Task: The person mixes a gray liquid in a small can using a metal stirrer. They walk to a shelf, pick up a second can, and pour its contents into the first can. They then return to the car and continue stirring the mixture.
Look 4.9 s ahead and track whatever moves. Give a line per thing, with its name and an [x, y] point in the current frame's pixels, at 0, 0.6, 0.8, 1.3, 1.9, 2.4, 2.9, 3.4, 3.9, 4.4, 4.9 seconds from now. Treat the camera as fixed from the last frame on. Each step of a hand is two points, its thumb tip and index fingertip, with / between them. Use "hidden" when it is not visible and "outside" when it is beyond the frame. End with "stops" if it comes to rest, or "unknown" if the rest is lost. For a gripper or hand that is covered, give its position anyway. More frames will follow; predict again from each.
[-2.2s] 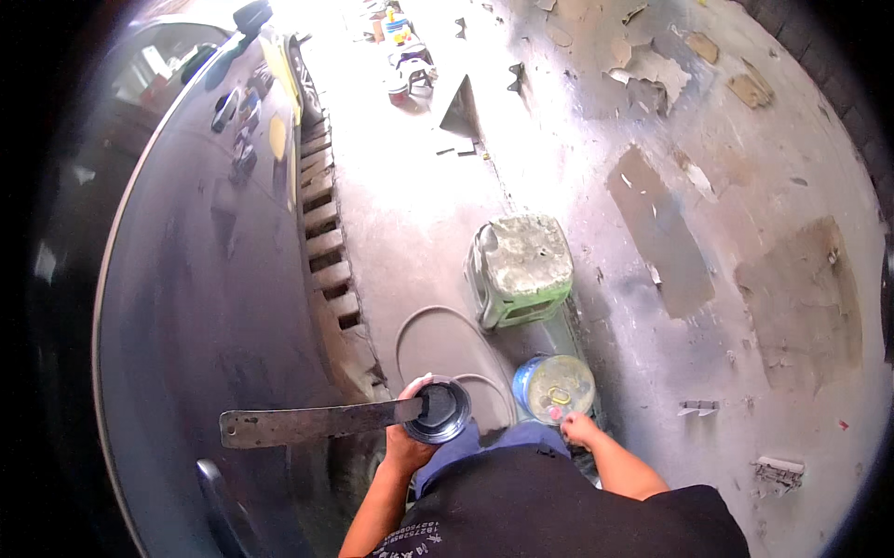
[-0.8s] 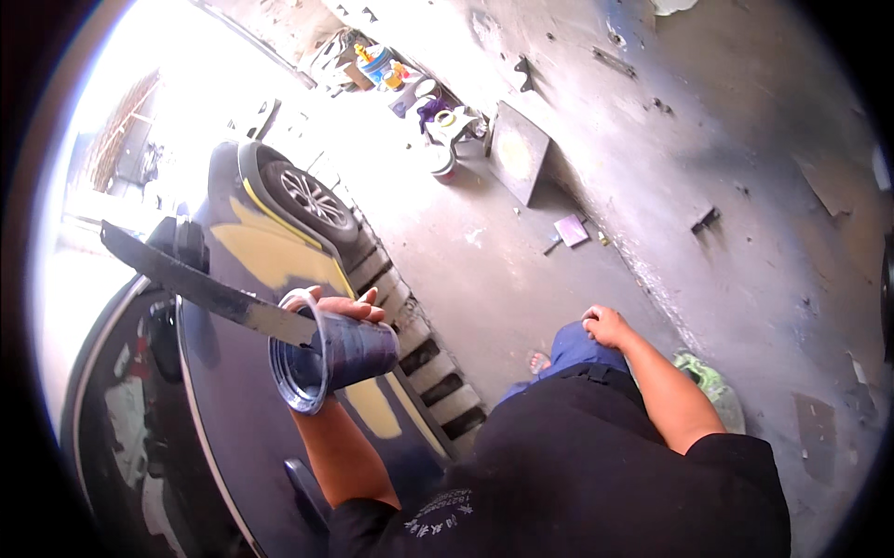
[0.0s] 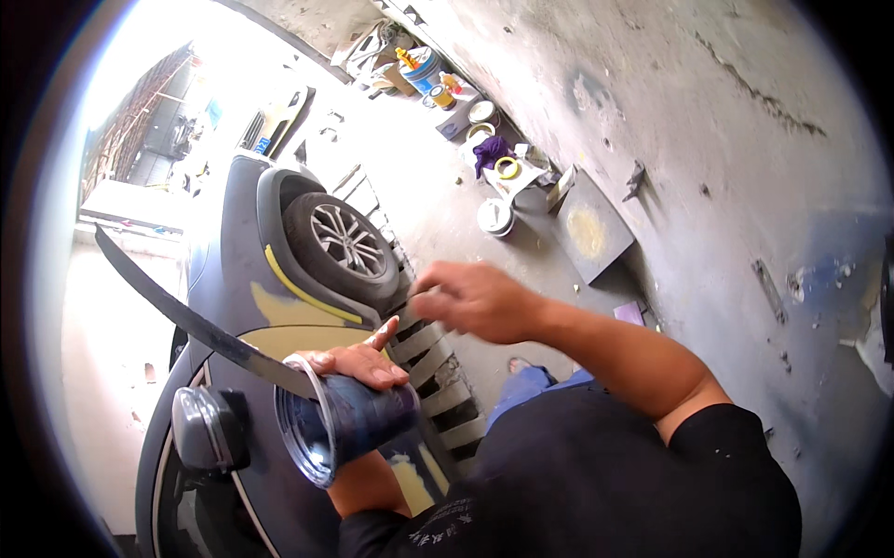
clear plastic cup of gray paint: [342, 421] [282, 259] [271, 235] [264, 180] [261, 148] [245, 150] [259, 117] [263, 83] [262, 83] [274, 63] [282, 55]
long flat metal stirrer: [196, 326] [202, 215] [204, 200] [212, 158] [221, 132] [220, 132] [231, 107] [239, 81] [239, 84] [248, 69] [256, 62]
left hand: [338, 458]/[321, 354] [295, 242]/[306, 233] [282, 219]/[293, 213] [278, 170]/[285, 160] [271, 139]/[279, 136] [253, 144]/[259, 139] [264, 112]/[269, 111] [269, 81]/[271, 76] [264, 85]/[269, 75] [278, 64]/[280, 57] [283, 58]/[286, 50]
right hand: [418, 303]/[427, 306] [307, 233]/[338, 232] [303, 217]/[317, 217] [305, 173]/[305, 180] [295, 159]/[289, 156] [274, 154]/[276, 150] [280, 124]/[279, 120] [281, 92]/[283, 88] [291, 77]/[291, 78] [286, 64]/[292, 68] [289, 59]/[291, 62]

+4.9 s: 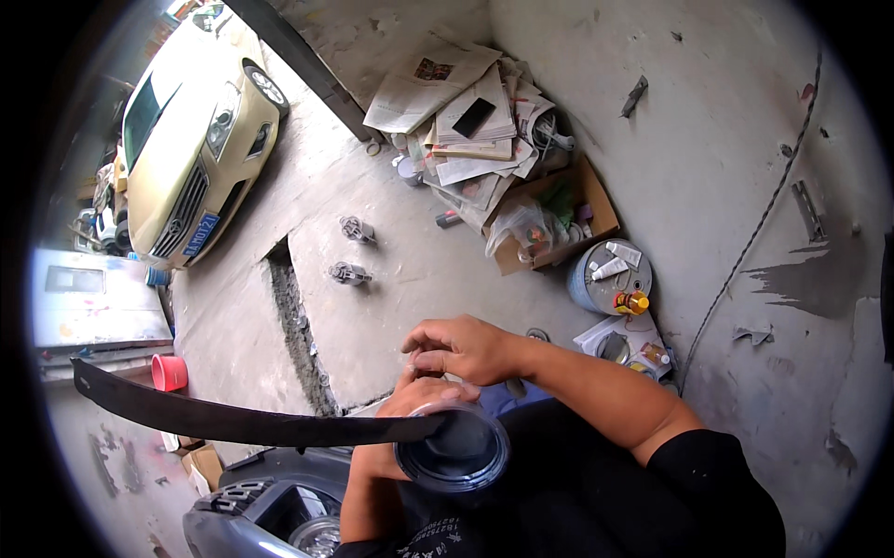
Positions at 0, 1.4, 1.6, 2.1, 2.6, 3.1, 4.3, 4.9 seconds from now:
clear plastic cup of gray paint: [453, 445] [421, 201] [436, 197] [439, 216] [430, 222] [434, 223] [441, 228] [439, 242]
long flat metal stirrer: [251, 427] [360, 189] [409, 190] [424, 211] [412, 215] [416, 217] hidden hidden
translucent plastic bag with respirator: [520, 226] [520, 226] [520, 226] [537, 236] [561, 222] [585, 217] [570, 194] [570, 194]
left hand: [459, 453]/[458, 391] [446, 206]/[398, 189] [454, 200]/[414, 187] [451, 220]/[422, 208] [442, 222]/[412, 216] [446, 221]/[412, 218] [452, 227]/[416, 222] [448, 241]/[414, 235]
right hand: [422, 361]/[415, 350] [559, 244]/[556, 246] [538, 246]/[548, 237] [530, 245]/[532, 248] [600, 220]/[599, 221] [629, 219]/[630, 215] [525, 222]/[523, 224] [538, 250]/[537, 243]

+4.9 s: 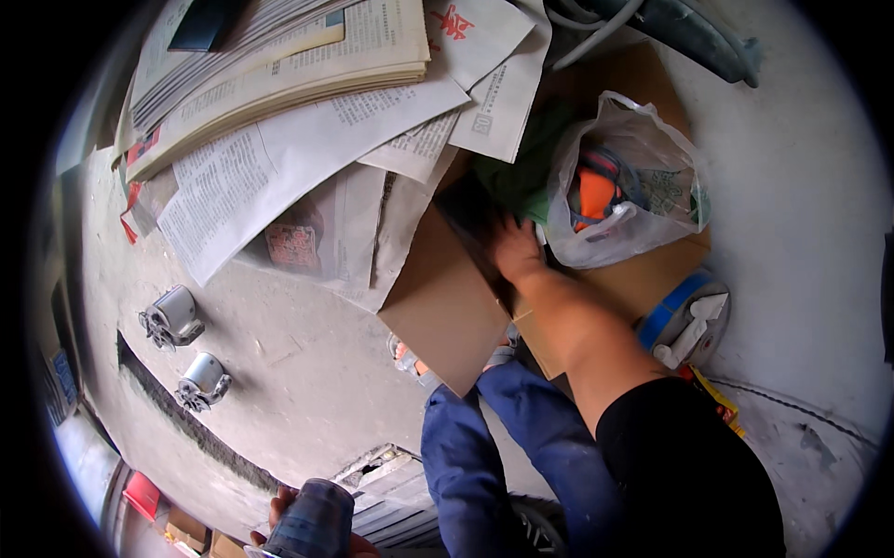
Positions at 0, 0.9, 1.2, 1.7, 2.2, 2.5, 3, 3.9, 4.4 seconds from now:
clear plastic cup of gray paint: [311, 522] [311, 535] [309, 523] [305, 524] [305, 532] [309, 518] [296, 535] [301, 520] [306, 533]
white printed paper packets: [521, 269] [534, 279] [513, 273] [579, 241] [542, 265] [577, 238] [587, 267] [578, 246] [587, 263]
left hand: outside/[248, 521] outside/[253, 527] outside/[249, 522] outside/[248, 524] outside/[245, 525] [332, 556]/[245, 517] outside/[243, 529] outside/[236, 519] outside/[250, 524]
right hand: [495, 244]/[487, 226] [528, 281]/[532, 271] [465, 241]/[462, 234] [497, 267]/[493, 263] [553, 262]/[558, 255] [493, 246]/[490, 245] [543, 243]/[537, 238] [483, 246]/[483, 241] [539, 234]/[526, 230]

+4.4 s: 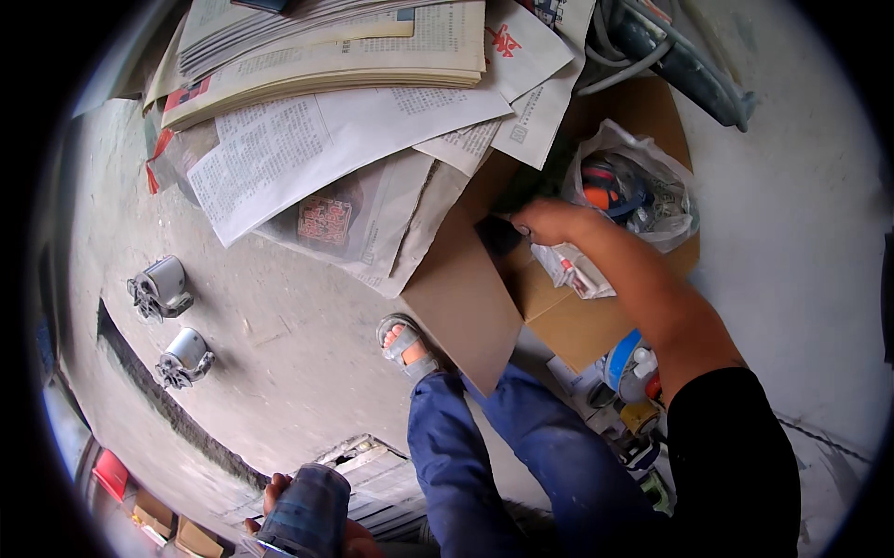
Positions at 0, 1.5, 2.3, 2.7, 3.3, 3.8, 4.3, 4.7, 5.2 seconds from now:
clear plastic cup of gray paint: [306, 512] [354, 539] [369, 509] [401, 521] [428, 526] [503, 552] outside outside outside
open cardboard box: [552, 244] [604, 227] [608, 229] [595, 230] [553, 223] [581, 233] [581, 253] stops
white printed paper packets: [573, 268] [521, 275] [521, 275] [521, 275] [521, 275] [521, 275] [521, 275] [521, 275] hidden
left hand: [335, 551]/[244, 504] outside/[257, 535] outside/[282, 492] outside/[323, 486] outside/[342, 497] outside/[425, 533] outside outside/[652, 539] outside/[694, 538]
right hand: [533, 236]/[521, 231] [453, 186]/[489, 148] [406, 207]/[438, 161] [463, 218]/[488, 179] [492, 215]/[495, 212] [457, 244]/[455, 227] [437, 362]/[431, 333] [503, 431]/[499, 428] [462, 503]/[453, 490]

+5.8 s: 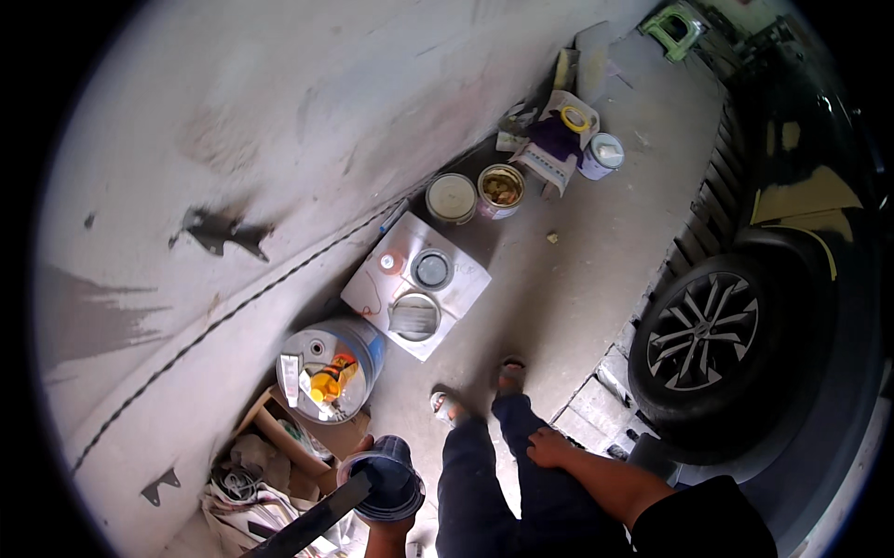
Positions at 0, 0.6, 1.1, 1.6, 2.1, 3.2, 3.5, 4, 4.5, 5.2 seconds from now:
clear plastic cup of gray paint: [383, 480] [590, 345] [749, 214] [778, 148] [799, 160] [778, 70] [779, 61] [767, 49] [762, 33] [755, 24]
long flat metal stirrer: [310, 522] [451, 403] [689, 100] [743, 38] [785, 73] [758, 24] [759, 19] [750, 25] [747, 12] [741, 6]
left hand: [412, 470]/[358, 450] [610, 354]/[581, 298] [756, 247]/[749, 183] [780, 179]/[784, 140] [797, 182]/[802, 146] [782, 82]/[778, 67] [784, 72]/[779, 58] [771, 53]/[766, 46] [764, 37]/[759, 29] [756, 27]/[752, 19]
right hand: [532, 452]/[533, 447] [583, 418]/[582, 419] [650, 378]/[650, 380] [667, 353]/[666, 349] [705, 311]/[697, 314] [750, 177]/[745, 177] [759, 144]/[756, 145] [765, 98]/[763, 99] [759, 94]/[757, 101] [765, 46]/[763, 47]

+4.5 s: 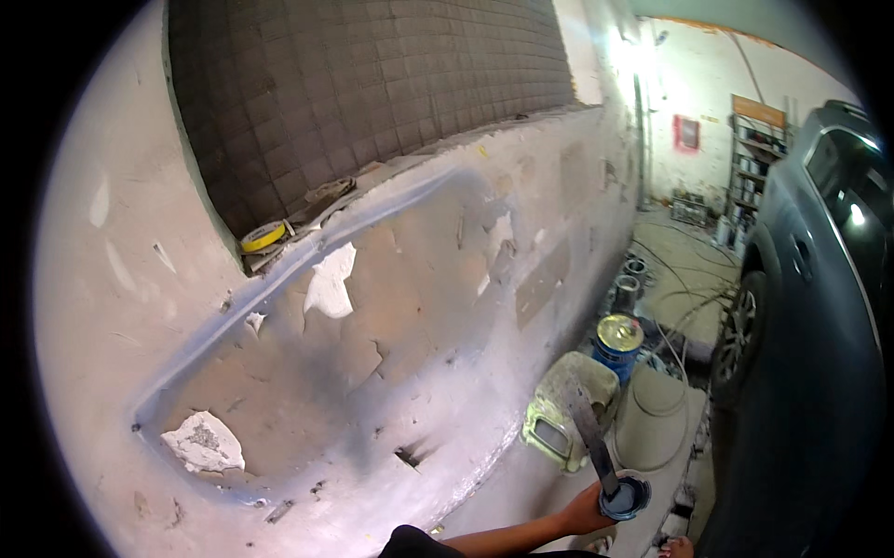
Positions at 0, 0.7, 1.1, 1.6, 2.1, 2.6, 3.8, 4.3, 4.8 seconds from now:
clear plastic cup of gray paint: [624, 497] [669, 364] [694, 323] [710, 274] [700, 227] [697, 193] [715, 175] [734, 177] [747, 180]
long flat metal stirrer: [592, 435] [634, 323] [653, 288] [679, 250] [696, 190] [719, 172] [738, 182] [757, 179] [766, 187]
left hand: [622, 517]/[625, 474] [670, 379]/[662, 347] [702, 334]/[696, 314] [715, 280]/[709, 269] [704, 230]/[702, 225] [704, 197]/[696, 188] [718, 178]/[714, 173] [736, 180]/[733, 175] [746, 182]/[748, 178]
right hand: [671, 540]/[679, 537] [711, 379]/[709, 379] [732, 311]/[730, 312] [718, 239]/[714, 238] [698, 193]/[698, 192] [719, 170]/[720, 173] [747, 178]/[748, 180] [765, 176]/[766, 178] [773, 184]/[773, 185]

